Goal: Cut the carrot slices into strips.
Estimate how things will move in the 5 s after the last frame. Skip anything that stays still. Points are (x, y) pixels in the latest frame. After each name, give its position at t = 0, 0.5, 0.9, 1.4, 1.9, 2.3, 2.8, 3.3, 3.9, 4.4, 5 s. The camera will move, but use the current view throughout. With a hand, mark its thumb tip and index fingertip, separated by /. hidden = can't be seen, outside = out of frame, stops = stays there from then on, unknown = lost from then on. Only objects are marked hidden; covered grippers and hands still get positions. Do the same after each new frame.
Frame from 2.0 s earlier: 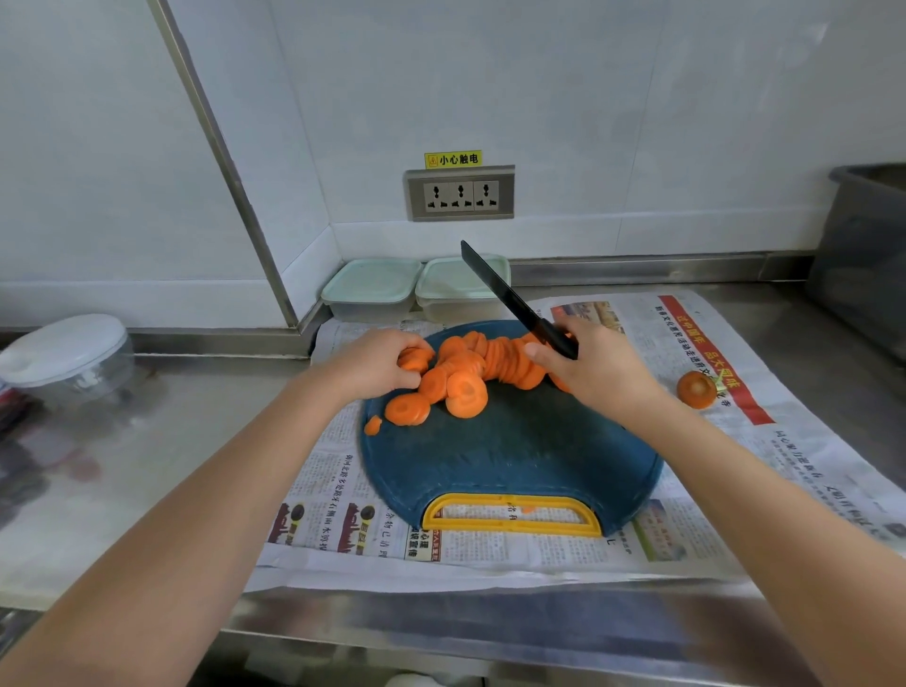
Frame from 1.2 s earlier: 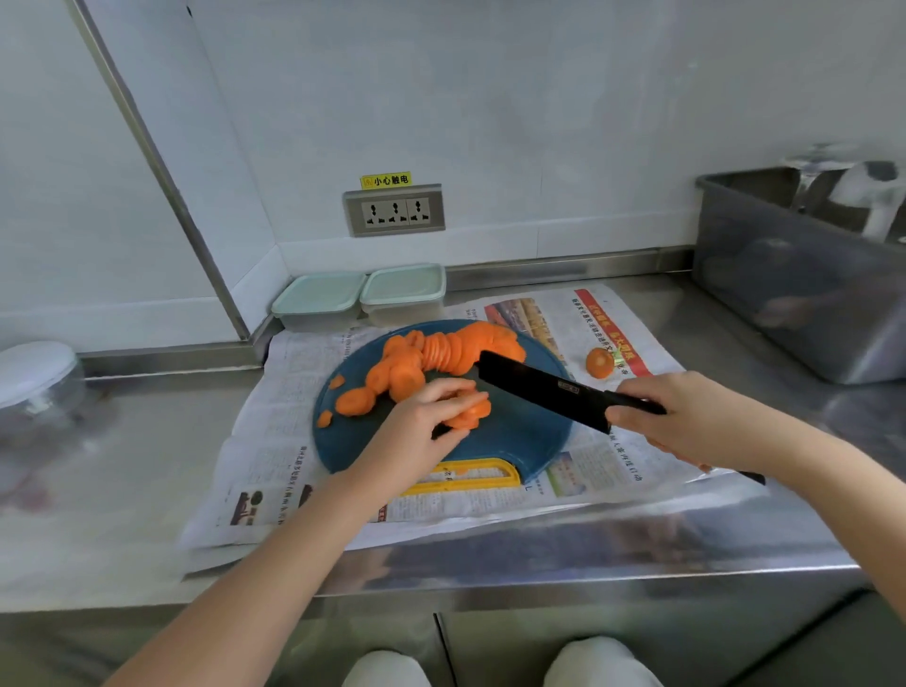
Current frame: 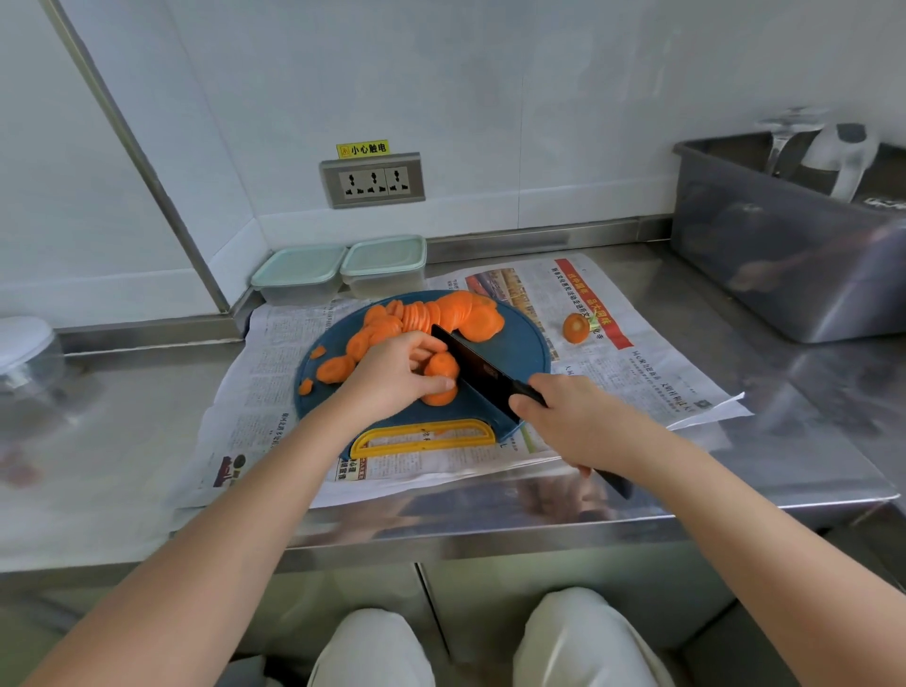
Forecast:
black kitchen knife: (512, 397) (523, 386) (526, 387) (525, 389) (562, 397) (541, 399) (544, 405) (533, 411) (530, 408) (534, 401) (525, 399)
small stack of carrot slices: (440, 374) (441, 373) (439, 374) (365, 357) (477, 387) (474, 387) (472, 390) stops
round carrot slice: (439, 395) (438, 394) (433, 399) (357, 390) stops
left hand: (452, 383)/(446, 346) (456, 386)/(456, 352) (449, 396)/(451, 376) (367, 371)/(369, 370) (491, 414)/(494, 364) (484, 412)/(474, 367) (486, 404)/(475, 370) (486, 400)/(482, 379) (474, 392)/(474, 378) (475, 396)/(473, 388) (477, 395)/(467, 397)
right hand: (510, 394)/(530, 416) (524, 385)/(542, 408) (527, 386)/(544, 409) (528, 387)/(543, 407) (570, 397)/(586, 421) (538, 397)/(562, 417) (541, 400)/(563, 422) (534, 413)/(562, 431) (531, 412)/(560, 427) (530, 398)/(561, 422) (521, 398)/(550, 413)

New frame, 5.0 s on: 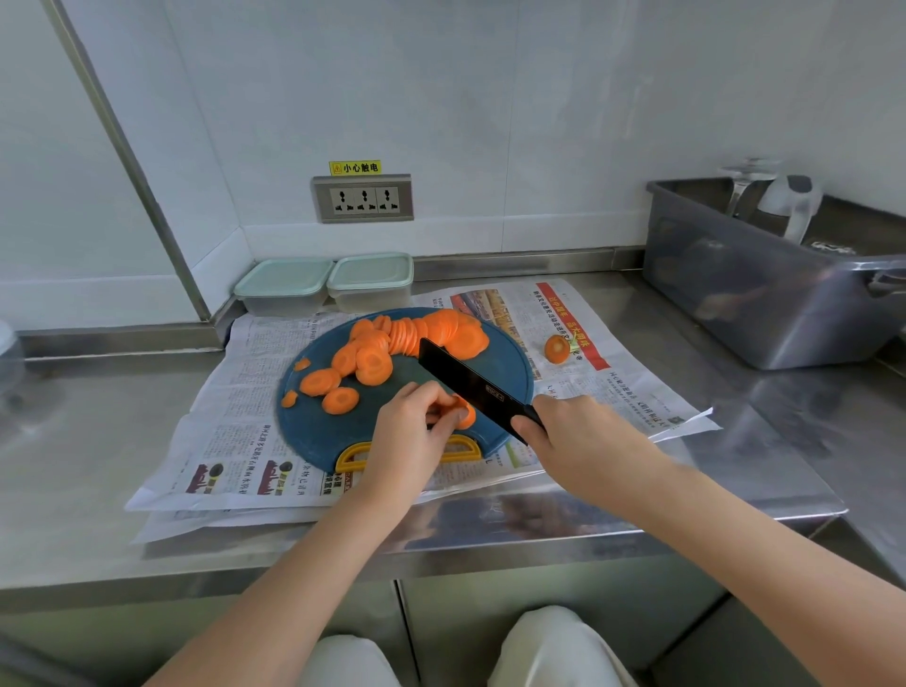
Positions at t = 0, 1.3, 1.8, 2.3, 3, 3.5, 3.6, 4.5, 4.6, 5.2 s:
black kitchen knife: (512, 415) (504, 423) (520, 419) (507, 423) (494, 427) (516, 416) (523, 409) (505, 434) (504, 434) (531, 385)
left hand: (464, 411)/(455, 412) (461, 417)/(461, 407) (462, 418)/(456, 417) (464, 418)/(458, 420) (461, 416)/(454, 420) (459, 418)/(457, 419) (459, 418)/(457, 420) (460, 428)/(455, 430) (461, 425)/(455, 428) (456, 423)/(453, 422)
right hand: (509, 413)/(537, 429) (505, 418)/(527, 442) (513, 416)/(544, 444) (503, 421)/(529, 435) (493, 426)/(517, 441) (514, 412)/(538, 437) (519, 408)/(544, 433) (504, 431)/(533, 454) (505, 432)/(531, 456) (532, 386)/(559, 409)

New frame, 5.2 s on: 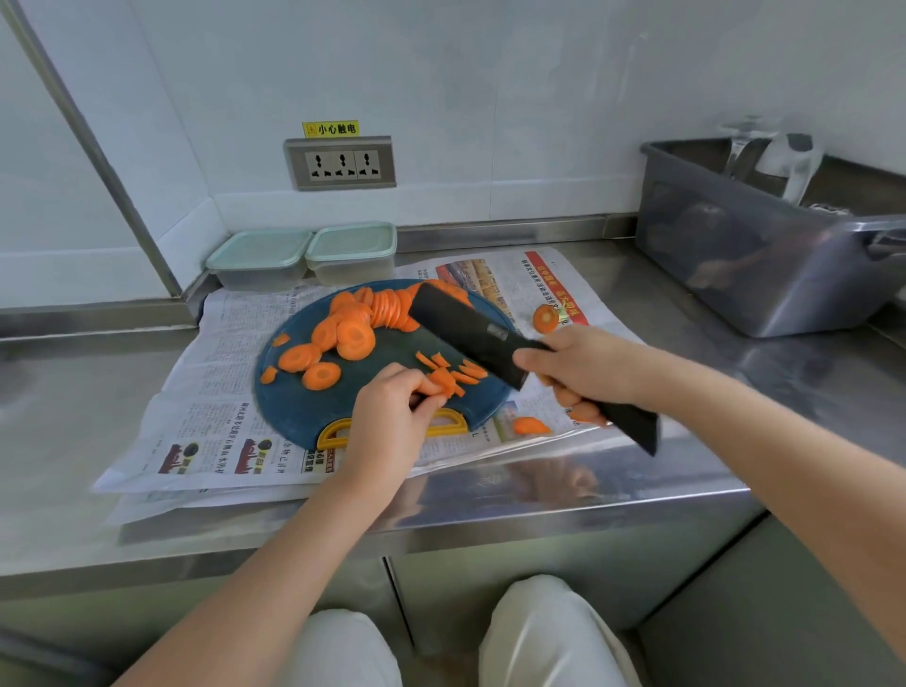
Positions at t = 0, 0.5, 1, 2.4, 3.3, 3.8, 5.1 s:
black kitchen knife: (518, 357) (646, 327) (684, 335) (601, 364) (597, 359) stops
thin carrot pieces: (594, 391) (594, 391) (575, 400) (469, 348) (448, 355) (448, 365) (426, 364)
left hand: (441, 398)/(439, 397) (583, 374)/(568, 357) (591, 374)/(574, 375) (484, 347)/(487, 334) (461, 349)/(469, 353) (450, 367)/(461, 365) (442, 379)/(423, 382)
right hand: (520, 357)/(547, 381) (645, 329)/(679, 358) (681, 337)/(714, 371) (601, 363)/(624, 391) (596, 359)/(619, 386) (597, 360)/(620, 387) (591, 361)/(613, 391)

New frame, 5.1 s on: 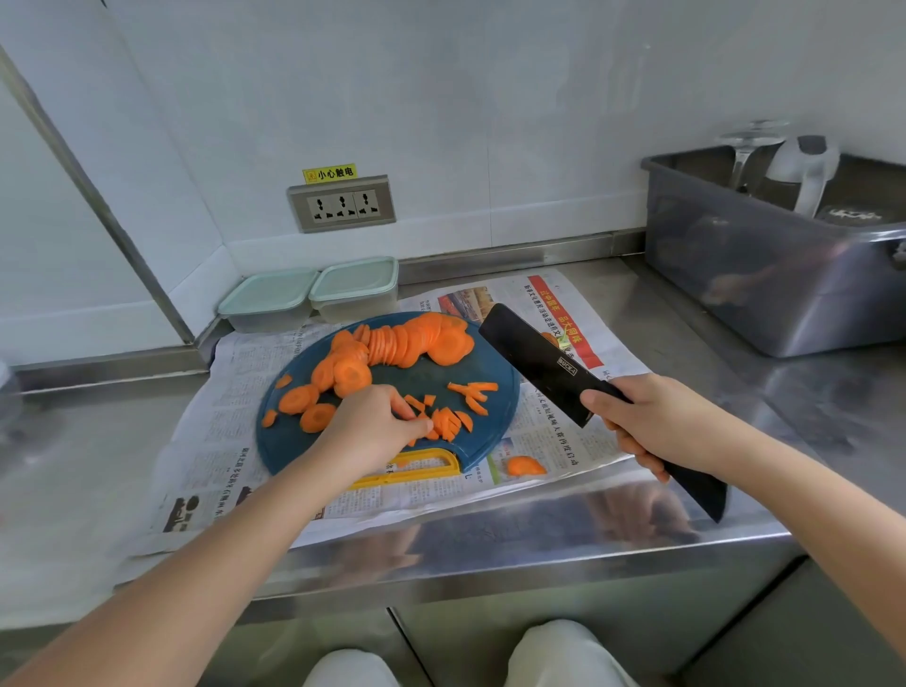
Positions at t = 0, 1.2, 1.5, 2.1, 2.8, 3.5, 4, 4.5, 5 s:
black kitchen knife: (586, 395) (591, 400) (592, 400) (606, 397) (576, 405) (572, 403) (585, 403) (554, 478) (566, 466)
half-round carrot piece: (525, 466) (525, 466) (525, 466) (527, 466) (412, 410) hidden hidden hidden hidden
left hand: (435, 418)/(414, 423) (429, 419)/(411, 437) (433, 415)/(418, 440) (530, 474)/(535, 451) (414, 409)/(419, 399) (453, 440)/(449, 411) (461, 417)/(456, 388) (434, 435)/(437, 401) (435, 435)/(433, 415)
right hand: (583, 396)/(608, 428) (589, 403)/(615, 432) (590, 402)/(613, 431) (605, 398)/(637, 429) (575, 405)/(600, 437) (571, 405)/(596, 434) (582, 405)/(608, 435) (551, 474)/(588, 513) (560, 457)/(597, 488)

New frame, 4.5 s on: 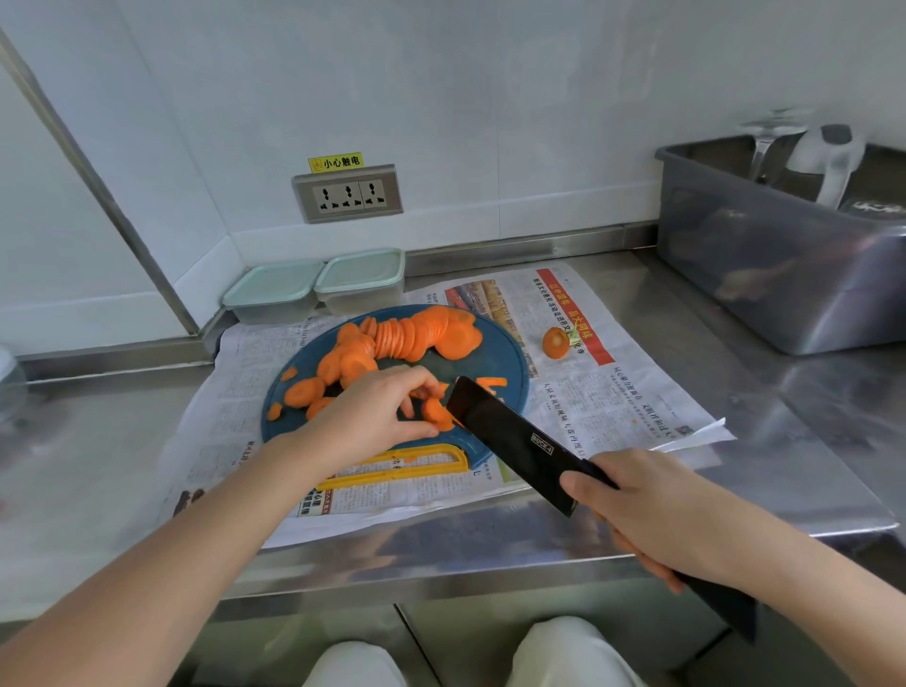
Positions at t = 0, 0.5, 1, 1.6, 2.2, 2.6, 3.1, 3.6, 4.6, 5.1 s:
black kitchen knife: (566, 477) (579, 465) (535, 441) (514, 437) (511, 434) (510, 433) (502, 415) (491, 424) stops
left hand: (442, 431)/(445, 397) (443, 432)/(441, 410) (442, 435)/(421, 396) (428, 426)/(432, 406) (427, 423)/(433, 414) (427, 423)/(436, 416) (431, 426)/(433, 423) stops
right hand: (563, 474)/(602, 514) (573, 456)/(611, 488) (528, 436)/(562, 466) (507, 437)/(544, 463) (505, 432)/(539, 460) (504, 429)/(536, 458) (497, 411)/(528, 442) (489, 424)/(517, 453) stops

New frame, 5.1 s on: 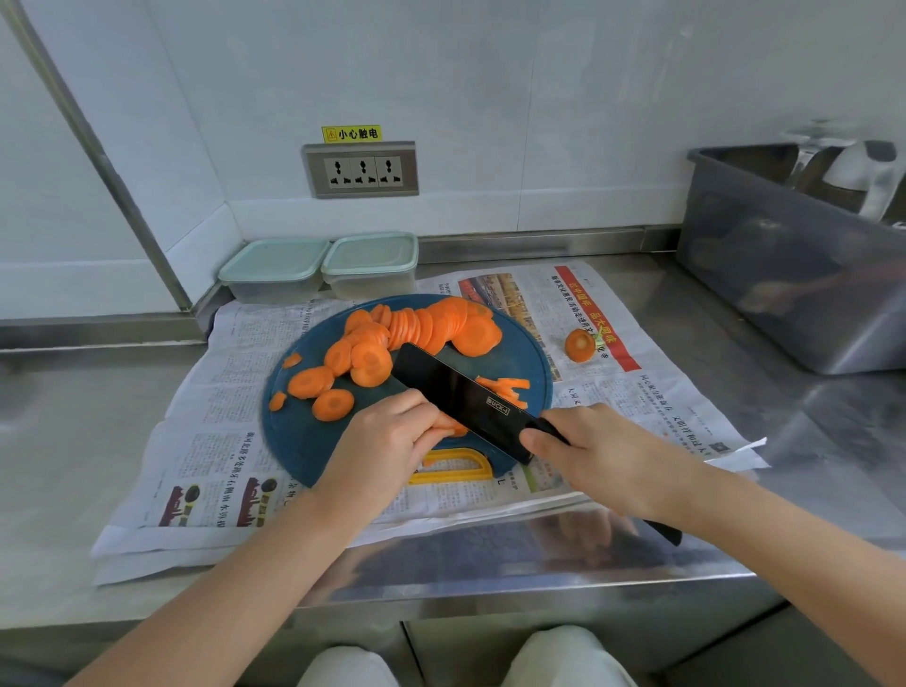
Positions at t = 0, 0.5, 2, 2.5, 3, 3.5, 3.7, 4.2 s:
black kitchen knife: (521, 431) (517, 432) (523, 437) (529, 431) (527, 438) (515, 420) (558, 378) (598, 372)
small stack of carrot slices: (452, 425) (451, 427) (444, 429) (443, 421) (445, 432) (450, 431) (459, 414) (479, 415)
left hand: (451, 432)/(451, 425) (450, 435)/(453, 429) (449, 434)/(447, 427) (458, 429)/(454, 414) (460, 429)/(454, 428) (464, 433)/(451, 431) (462, 435)/(443, 408) (511, 453)/(510, 352)
right hand: (520, 428)/(547, 461) (515, 432)/(546, 465) (522, 435)/(551, 458) (526, 433)/(560, 459) (524, 437)/(554, 454) (517, 414)/(542, 440) (558, 379)/(597, 413) (599, 375)/(626, 407)

